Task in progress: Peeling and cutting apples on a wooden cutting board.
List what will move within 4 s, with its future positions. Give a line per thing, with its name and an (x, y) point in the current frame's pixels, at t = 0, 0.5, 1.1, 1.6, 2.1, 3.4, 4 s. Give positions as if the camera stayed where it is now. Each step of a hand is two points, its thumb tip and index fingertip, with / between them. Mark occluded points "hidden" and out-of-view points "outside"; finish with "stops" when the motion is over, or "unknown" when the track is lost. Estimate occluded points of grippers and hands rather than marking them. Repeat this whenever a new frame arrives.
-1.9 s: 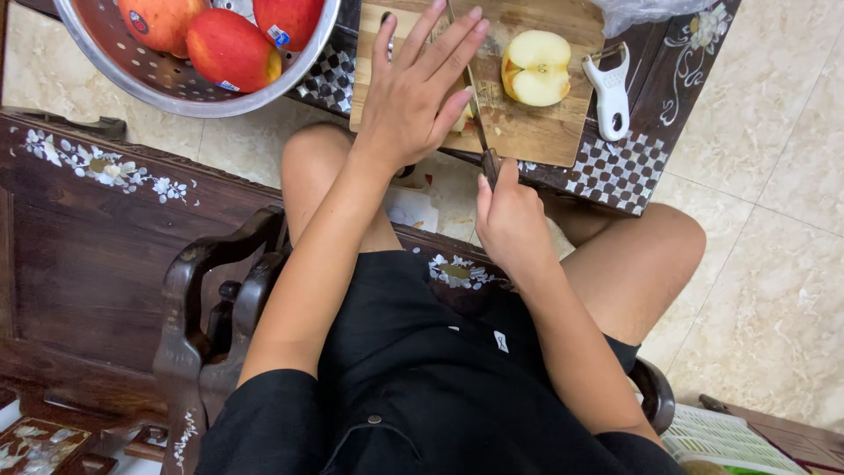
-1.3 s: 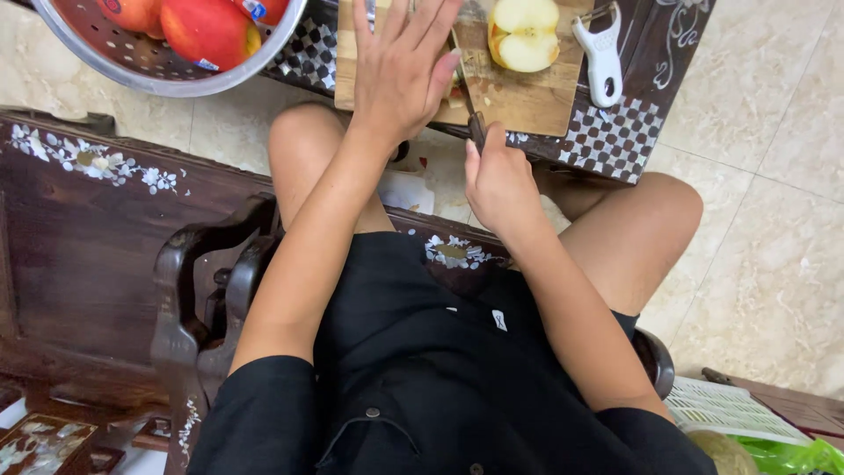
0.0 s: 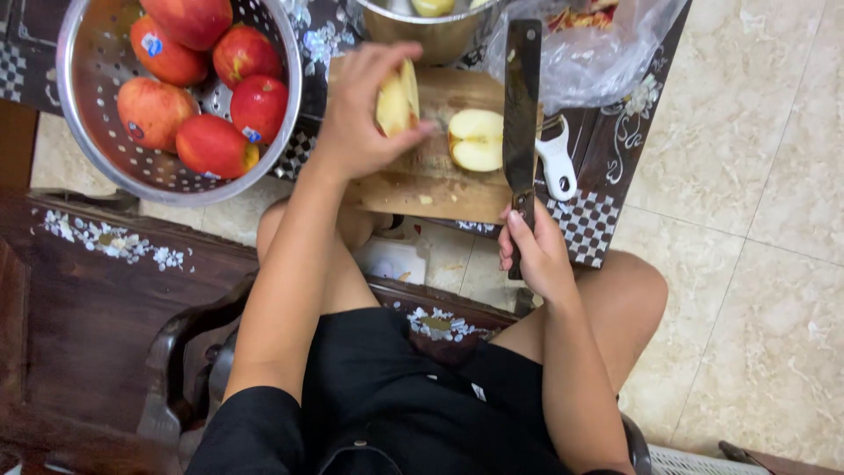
large knife with wooden handle: (521, 142) (541, 131) (514, 147) (489, 163) (463, 171) (465, 171) (462, 180)
peeled apple half: (476, 140) (476, 140) (462, 147) (450, 156) (450, 160) (453, 157) (447, 162)
right hand: (511, 213)/(504, 217) (525, 204)/(515, 207) (504, 214)/(500, 218) (489, 225)/(491, 236) (470, 234)/(483, 237) (472, 233)/(487, 231) (477, 228)/(483, 239)

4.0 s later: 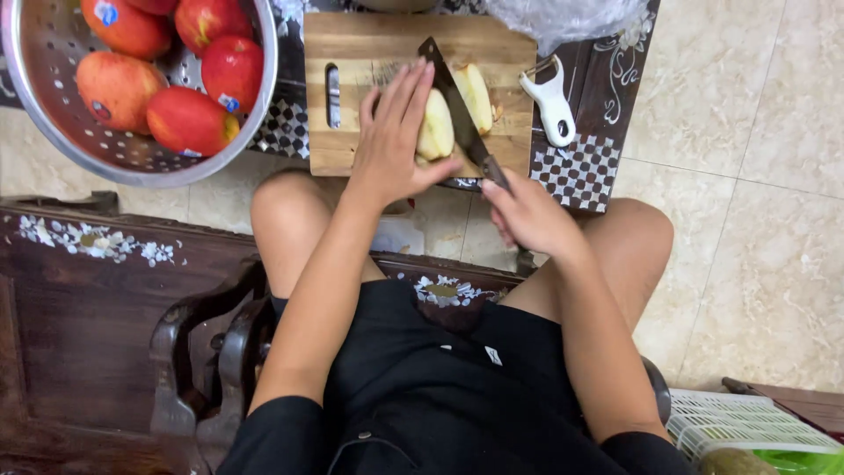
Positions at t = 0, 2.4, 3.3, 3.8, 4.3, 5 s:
large knife with wooden handle: (467, 132) (555, 68) (506, 88) (573, 83) (615, 73) (577, 78)
right hand: (486, 181)/(493, 194) (555, 144)/(540, 148) (526, 158)/(515, 153) (568, 149)/(552, 142) (608, 132)/(585, 125) (592, 129)/(571, 121)

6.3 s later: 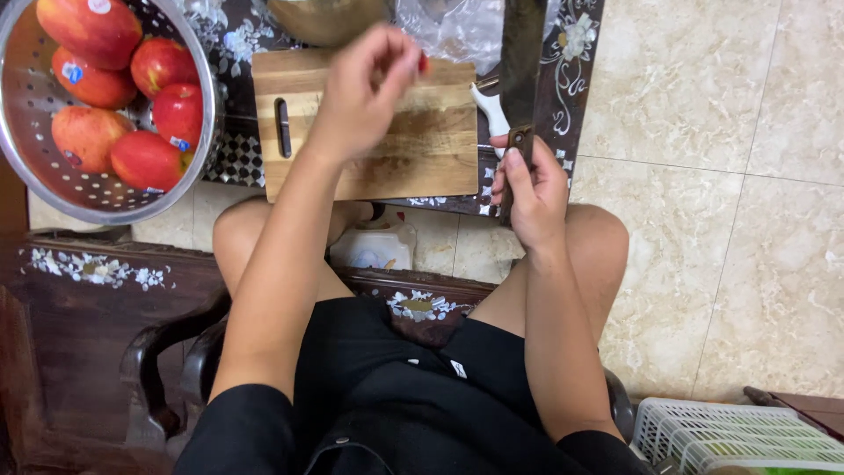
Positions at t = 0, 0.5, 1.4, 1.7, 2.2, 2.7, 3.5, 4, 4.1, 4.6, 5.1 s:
large knife with wooden handle: (520, 92) (528, 92) (415, 101) stops
white peeler: (492, 111) (492, 111) (487, 120) (497, 107) (376, 178) (394, 108) (424, 150) (441, 137) (435, 140) (433, 147) (360, 144)
red apple with blue sticker: (148, 161) (148, 161) (148, 161) (181, 170) (149, 161) (153, 108) (330, 149) (398, 186) (398, 194) (319, 143) (317, 151)
right hand: (510, 153)/(495, 146) (518, 158)/(500, 149) (474, 130)/(479, 102) (492, 133)/(506, 88) (382, 199)/(380, 155) (417, 138)/(395, 100) (431, 165)/(433, 132) (451, 154)/(417, 154) (452, 153)/(410, 156) (439, 158)/(434, 137) (361, 161)/(361, 114)

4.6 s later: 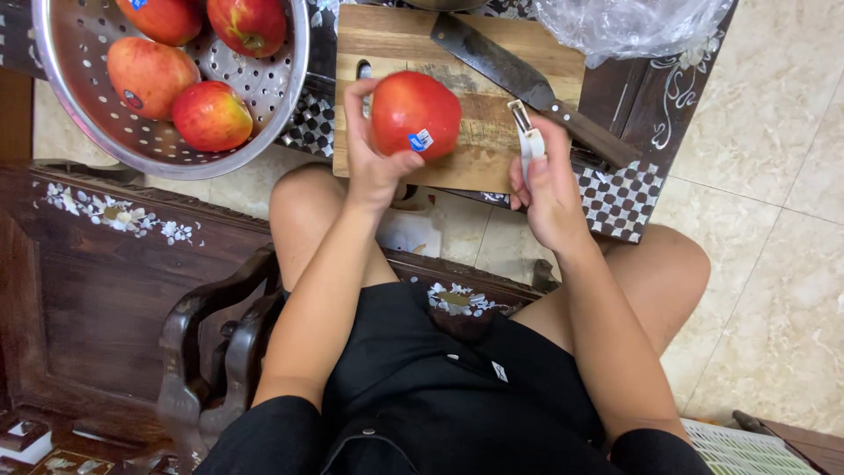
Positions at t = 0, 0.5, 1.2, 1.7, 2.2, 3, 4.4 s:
white peeler: (530, 140) (465, 128) (461, 138) (459, 128) (460, 124) (446, 136) outside
left hand: (413, 157)/(382, 80) (367, 109)/(403, 84) (398, 125)/(416, 98) (380, 108)/(419, 92) (372, 98)/(397, 83) (348, 84)/(393, 72) (352, 79)/(417, 63)
right hand: (536, 154)/(525, 128) (460, 145)/(470, 93) (448, 161)/(462, 97) (446, 150)/(468, 88) (448, 144)/(478, 85) (434, 163)/(466, 97) outside

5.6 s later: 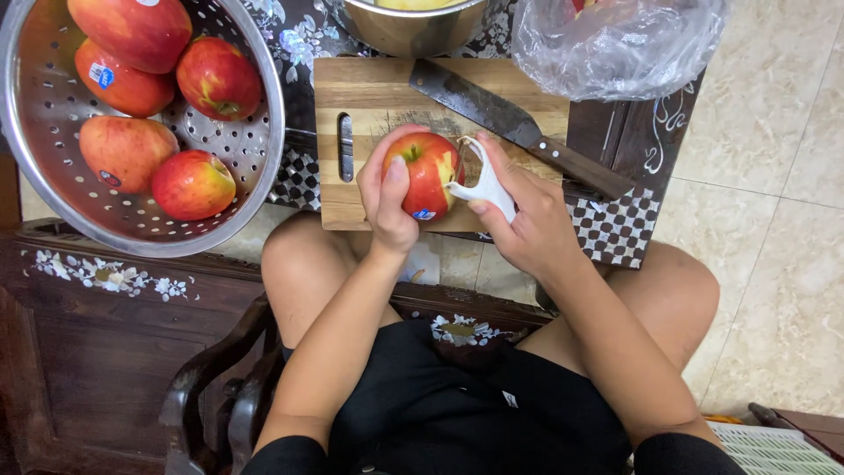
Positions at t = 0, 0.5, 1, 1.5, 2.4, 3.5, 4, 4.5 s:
white peeler: (484, 183) (467, 174) (492, 174) (390, 119) outside (483, 184) (470, 195) (460, 184)
red apple with blue sticker: (423, 175) (414, 163) (365, 128) (303, 173) (369, 165) (417, 173) (421, 190) (419, 177)
left hand: (396, 164)/(420, 130) (354, 147)/(395, 126) (292, 106)/(362, 89) (206, 156)/(315, 123) (291, 155)/(372, 117) (390, 167)/(419, 126) (406, 181)/(424, 144) (357, 155)/(404, 130)
right hand: (474, 203)/(483, 135) (454, 196)/(473, 129) (468, 198)/(485, 149) (386, 145)/(392, 112) (529, 34)/outside (475, 205)/(494, 132) (465, 218)/(472, 149) (452, 207)/(470, 145)

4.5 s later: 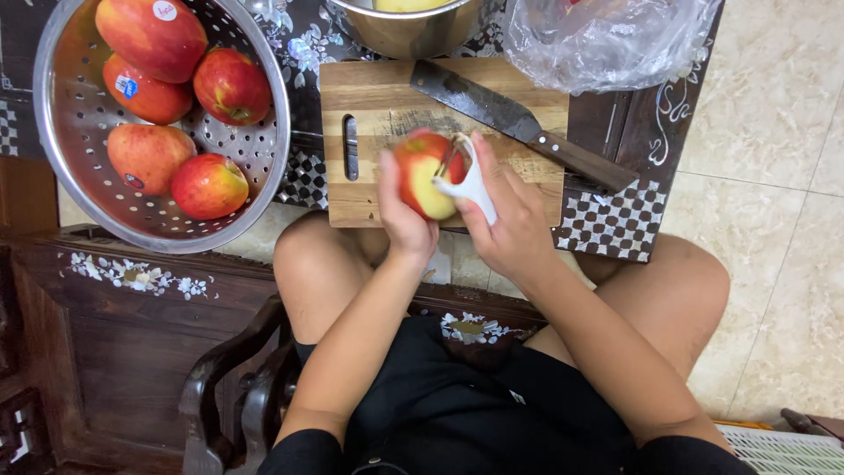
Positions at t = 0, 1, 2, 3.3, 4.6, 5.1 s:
white peeler: (468, 179) (462, 187) (538, 184) (533, 117) hidden hidden
red apple with blue sticker: (429, 174) (414, 168) (449, 163) (389, 138) (410, 138) (415, 140)
left hand: (367, 154)/(413, 129) (366, 155)/(407, 121) (403, 140)/(455, 118) (327, 122)/(387, 87) (358, 115)/(418, 91) (358, 113)/(425, 92)
right hand: (460, 203)/(477, 140) (454, 207)/(472, 141) (549, 177)/(520, 174) (491, 120)/(511, 88) unknown

